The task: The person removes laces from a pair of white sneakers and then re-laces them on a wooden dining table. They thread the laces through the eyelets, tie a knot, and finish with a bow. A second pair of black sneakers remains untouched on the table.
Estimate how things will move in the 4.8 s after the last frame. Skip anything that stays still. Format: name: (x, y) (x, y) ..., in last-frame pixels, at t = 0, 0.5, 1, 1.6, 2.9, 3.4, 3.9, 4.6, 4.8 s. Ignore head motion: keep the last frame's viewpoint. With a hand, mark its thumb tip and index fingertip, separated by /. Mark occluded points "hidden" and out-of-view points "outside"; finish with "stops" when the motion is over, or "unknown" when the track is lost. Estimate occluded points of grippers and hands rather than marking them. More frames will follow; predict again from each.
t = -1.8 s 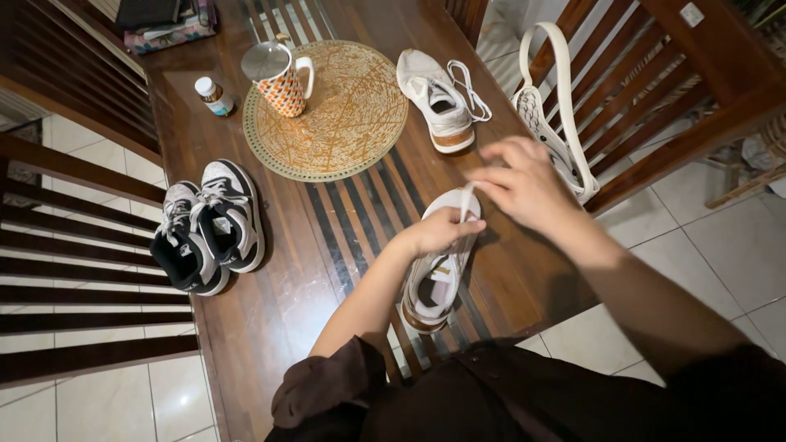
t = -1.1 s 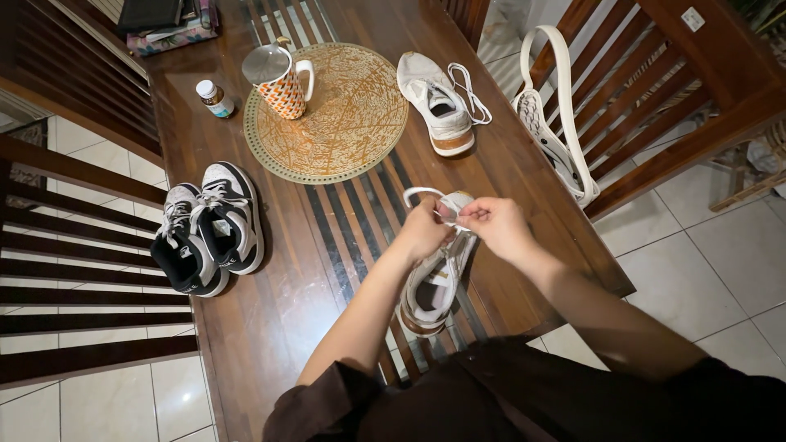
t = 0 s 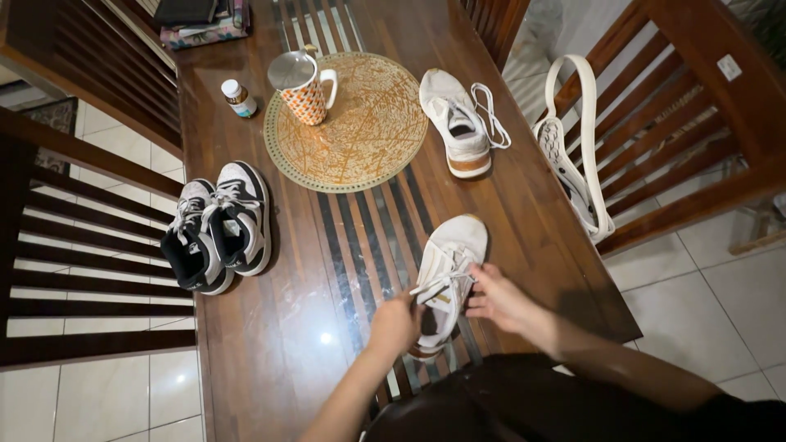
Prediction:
white sneaker with tan heel: (447, 282) (318, 212) (322, 207) stops
white sneaker with tan heel: (456, 123) (456, 123) (452, 204) (448, 205) (453, 234) (446, 235) (442, 241) stops
white shoelace: (490, 117) (490, 117) (490, 117) (509, 171) (517, 206) stops
white shoelace: (442, 280) (304, 198) (318, 190) stops
left hand: (424, 311)/(414, 292) (298, 226)/(297, 219) (425, 210)/(423, 183) (441, 233)/(445, 221) (439, 211)/(439, 209) (444, 214)/(427, 201) (449, 208)/(445, 210) (444, 208)/(443, 205) (443, 205)/(442, 203)
right hand: (473, 267)/(473, 267) (417, 171)/(428, 139) (456, 230)/(450, 215) (518, 207)/(520, 205) (494, 212)/(488, 211) (466, 215)/(469, 214) (464, 207)/(467, 206) (458, 212)/(458, 211) (457, 209)/(458, 205)

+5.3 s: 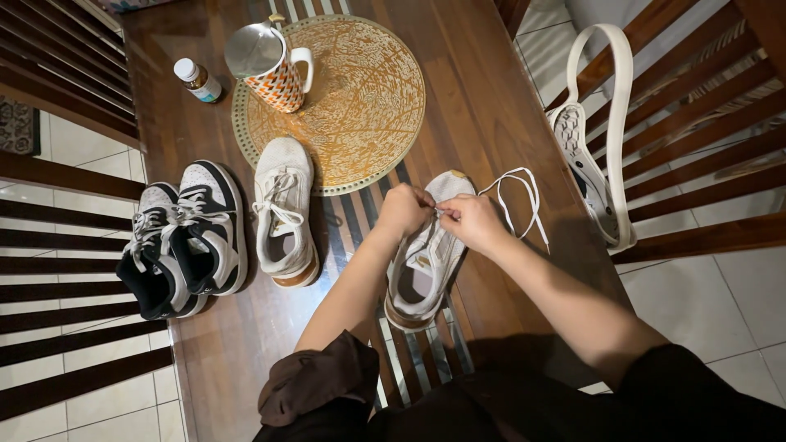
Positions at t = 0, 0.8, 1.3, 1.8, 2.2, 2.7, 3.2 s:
white sneaker with tan heel: (426, 253) (434, 257) (433, 270) (487, 431) stops
white shoelace: (518, 204) (490, 215) (417, 186) (433, 207) (475, 228) (473, 216) (464, 239)
left hand: (430, 210)/(431, 204) (442, 153)/(446, 161) (300, 1)/(331, 41) outside/(295, 37) outside/(261, 40) outside/(95, 13) outside
right hand: (442, 216)/(438, 205) (431, 134)/(434, 126) (459, 219)/(456, 205) (517, 192)/(511, 185) (591, 182)/(598, 166) (647, 181)/(654, 167) outside

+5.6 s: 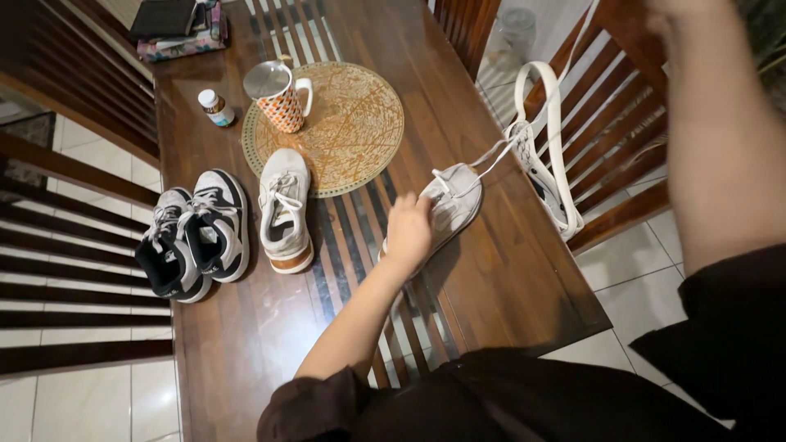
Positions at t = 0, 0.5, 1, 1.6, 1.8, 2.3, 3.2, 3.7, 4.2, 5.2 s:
white sneaker with tan heel: (440, 215) (430, 223) (425, 220) (421, 222) (421, 221) (420, 219) (424, 180) (433, 213) (419, 250) (414, 259)
white shoelace: hidden (472, 158) (456, 168) (440, 165) (438, 165) (435, 163) (421, 152) (428, 161) (401, 207) (400, 213)
left hand: (431, 215)/(431, 207) (423, 194)/(423, 193) (425, 203)/(420, 192) (417, 194)/(420, 197) (417, 194)/(421, 197) (415, 195)/(420, 197) (412, 161)/(418, 157) (429, 169)/(428, 167) (398, 211)/(399, 204) (399, 216)/(397, 210)

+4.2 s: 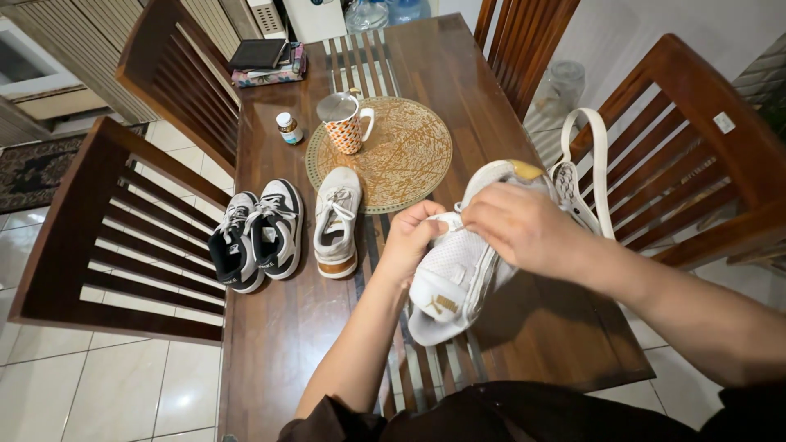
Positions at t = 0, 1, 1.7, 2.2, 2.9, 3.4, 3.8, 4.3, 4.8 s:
white sneaker with tan heel: (467, 258) (462, 265) (441, 279) (440, 271) (442, 268) (432, 279) (422, 275) (443, 273) (438, 279)
white shoelace: (452, 221) (450, 227) (445, 242) (438, 236) (457, 257) (446, 276) (455, 271) (359, 251) (419, 255)
left hand: (446, 226)/(448, 221) (446, 231)/(445, 226) (441, 244)/(444, 242) (435, 246)/(439, 244) (443, 254)/(439, 246) (427, 252)/(428, 248) (419, 246)/(420, 243) (185, 266)/(196, 266) (371, 286)/(357, 273)
right hand: (471, 232)/(472, 223) (467, 232)/(466, 224) (456, 239)/(456, 234) (444, 245)/(439, 238) (483, 217)/(479, 202) (479, 247)/(463, 272) (467, 250)/(467, 258) (488, 244)/(488, 252) (451, 237)/(453, 232)

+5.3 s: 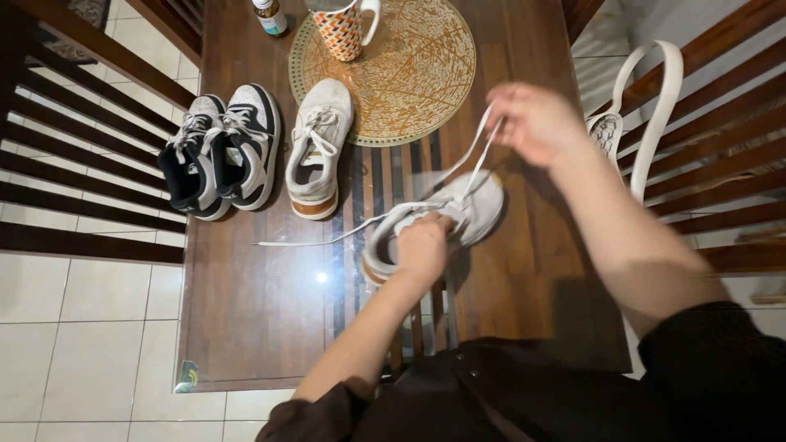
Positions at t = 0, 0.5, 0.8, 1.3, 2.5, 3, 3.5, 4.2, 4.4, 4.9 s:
white sneaker with tan heel: (436, 223) (437, 235) (434, 240) (433, 242) (433, 240) (436, 239) (435, 236) (439, 237) (437, 237) (443, 231)
white shoelace: (469, 178) (528, 180) (479, 223) (500, 226) (483, 239) (483, 242) (482, 244) (478, 240) (475, 238) (531, 251)
left hand: (439, 234)/(447, 228) (465, 254)/(453, 255) (452, 230)/(461, 251) (442, 243)/(450, 267) (455, 264)/(465, 260) (455, 263)/(466, 261) (456, 263)/(466, 262) (454, 263)/(469, 264) (453, 260)/(467, 262) (456, 244)/(474, 249)
right hand: (496, 106)/(493, 101) (650, 29)/(657, 9) (501, 206)/(499, 198) (477, 264)/(476, 254) (478, 262)/(479, 259) (482, 258)/(479, 255) (477, 262)/(477, 260) (468, 262)/(467, 259) (470, 262)/(471, 261) (643, 68)/(622, 115)

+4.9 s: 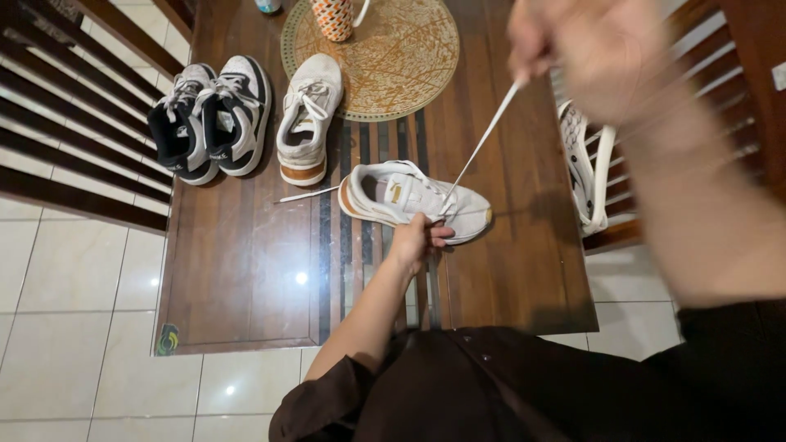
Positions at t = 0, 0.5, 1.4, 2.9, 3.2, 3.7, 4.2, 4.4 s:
white sneaker with tan heel: (414, 203) (428, 192) (422, 193) (404, 200) (407, 197) (401, 207) (392, 178) (392, 178)
white shoelace: (464, 169) (520, 165) hidden (394, 175) (389, 139) (373, 187) (408, 116) (404, 84)
left hand: (425, 215)/(442, 221) (425, 171)/(432, 158) (409, 181)/(406, 180) (392, 179)/(399, 178) (397, 181)/(399, 175) (391, 186)/(391, 173) (362, 45)/(357, 43) outside/(432, 6)
right hand: outside/(530, 37) (701, 46)/(700, 42) unknown

